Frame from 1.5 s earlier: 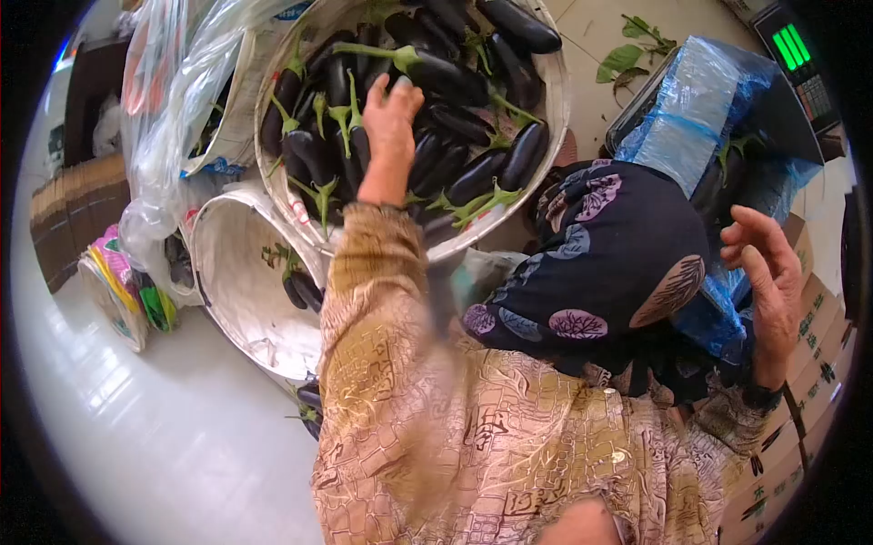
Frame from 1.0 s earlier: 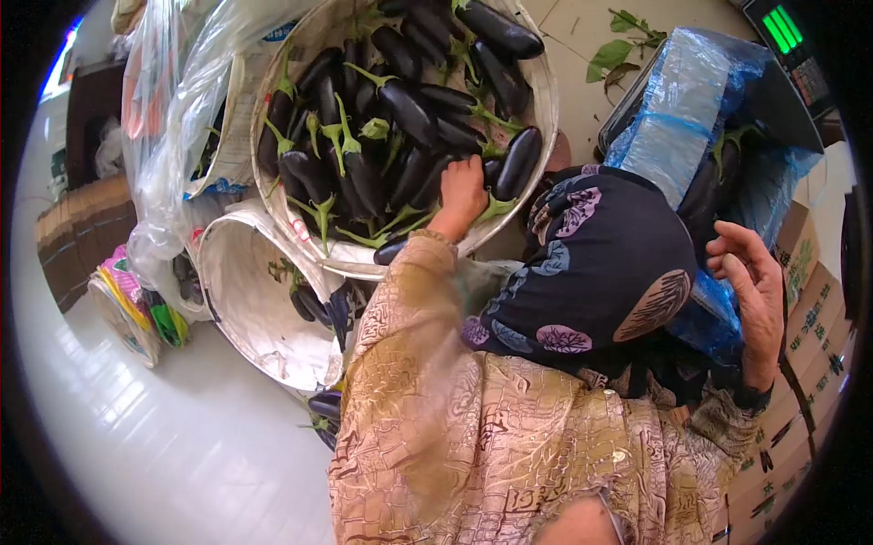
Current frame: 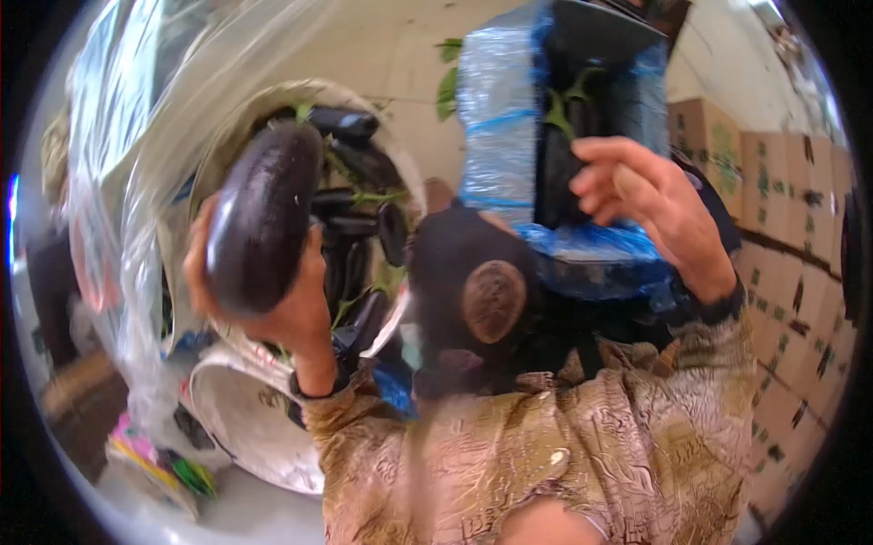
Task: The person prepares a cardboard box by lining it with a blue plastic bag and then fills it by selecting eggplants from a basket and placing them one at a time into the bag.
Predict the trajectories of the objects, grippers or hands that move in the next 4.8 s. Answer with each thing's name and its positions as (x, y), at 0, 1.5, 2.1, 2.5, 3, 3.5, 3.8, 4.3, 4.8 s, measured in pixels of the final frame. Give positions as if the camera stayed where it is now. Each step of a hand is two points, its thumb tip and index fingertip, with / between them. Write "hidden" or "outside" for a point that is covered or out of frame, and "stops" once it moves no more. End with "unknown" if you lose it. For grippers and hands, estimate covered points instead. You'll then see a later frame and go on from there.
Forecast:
large plump purple eggplant: (263, 218) (609, 170) stops
slim dark eggplant with long stem: (281, 298) (281, 298) (281, 298) (281, 298) (281, 298) (281, 298) (279, 293) (289, 275) (295, 243)
left hand: (313, 216)/(200, 232) (396, 175)/(396, 158) (405, 204)/(404, 190) (405, 204)/(404, 190) (405, 228)/(401, 216) (301, 320)/(297, 314) (304, 296)/(283, 301) (292, 280)/(297, 277) (323, 240)/(315, 242)
right hand: (620, 171)/(581, 150) (703, 116)/(703, 107) (699, 123)/(690, 118) (692, 126)/(686, 119) (680, 120)/(671, 112) (653, 124)/(646, 113) (647, 141)/(637, 128) (623, 165)/(613, 152) (633, 162)/(627, 150)

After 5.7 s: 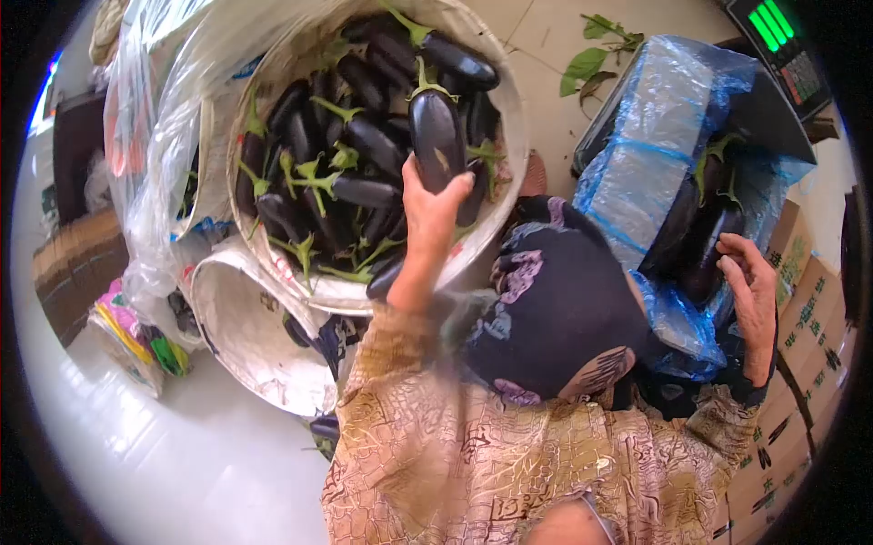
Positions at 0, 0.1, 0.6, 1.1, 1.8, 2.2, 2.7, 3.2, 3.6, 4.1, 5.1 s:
slim dark eggplant with long stem: (366, 191) (366, 191) (366, 191) (366, 191) (365, 188) (370, 152) (382, 161) hidden hidden hidden hidden
dark eggplant with tan scar: (438, 140) (417, 168) (384, 234) (258, 334) (301, 342) stops
glossy dark eggplant with green stem: (377, 143) (377, 143) (377, 143) (377, 143) (377, 143) (389, 133) (389, 132) (379, 94) (385, 112) stops
long purple eggplant with curved stem: hidden hidden hidden (322, 220) (322, 220) (322, 220) (322, 220) (322, 220) (322, 220) (322, 220) (330, 204)
shiny black eggplant: hidden hidden hidden hidden hidden hidden hidden (338, 186) (346, 173) (441, 174) (470, 178)
left hand: (461, 174)/(436, 154) (447, 206)/(414, 177) (380, 281)/(379, 239) (259, 342)/(264, 333) (391, 185)/(356, 194) (343, 156)/(339, 140) (401, 204)/(363, 174) (390, 140)/(348, 127) (365, 173)/(342, 149) (435, 212)/(403, 159) (336, 211)/(315, 207)
right hand: (727, 261)/(725, 241) (724, 263)/(721, 242) (731, 321)/(732, 293) (684, 340)/(679, 311) (668, 334)/(665, 310) (669, 326)/(670, 297) (678, 308)/(673, 281) (690, 304)/(688, 274) (683, 299)/(680, 271) (667, 290)/(662, 263) (661, 284)/(657, 262)

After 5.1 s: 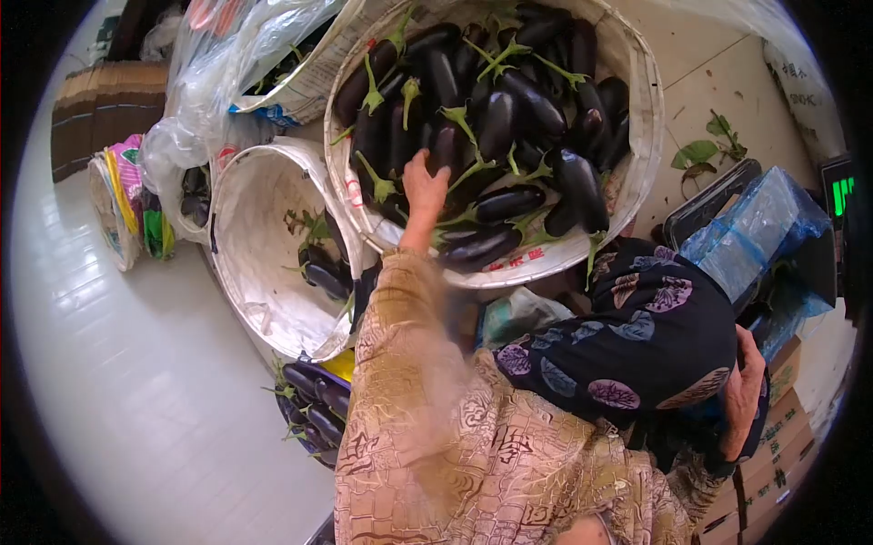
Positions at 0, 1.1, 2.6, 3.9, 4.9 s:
long purple eggplant with curved stem: (443, 153) (764, 203) (779, 299) stops
left hand: (446, 163)/(421, 148) (757, 208)/(743, 186) (769, 325)/(790, 261) (778, 315)/(791, 254) (774, 314)/(802, 291)
right hand: (728, 342)/(727, 326) (757, 387)/(764, 373) (755, 343)/(773, 330) (761, 340)/(788, 323) (769, 327)/(770, 317)

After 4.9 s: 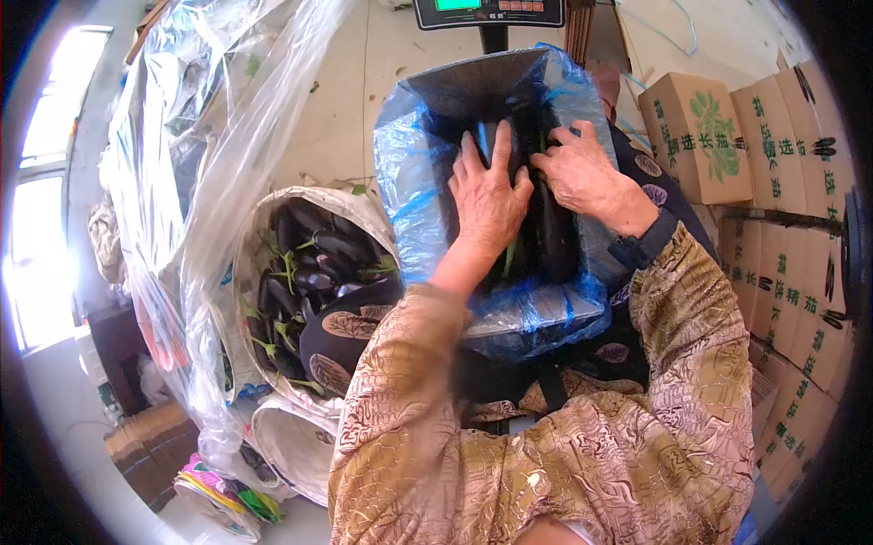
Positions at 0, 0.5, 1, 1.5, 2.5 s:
left hand: (518, 172)/(499, 122) (526, 175)/(515, 128) (499, 158)/(480, 116) (442, 275)/(450, 235) (496, 307)/(509, 265)
right hand: (550, 173)/(543, 164) (552, 171)/(547, 166) (579, 155)/(578, 138) (594, 148)/(591, 130) (476, 156)/(514, 111)

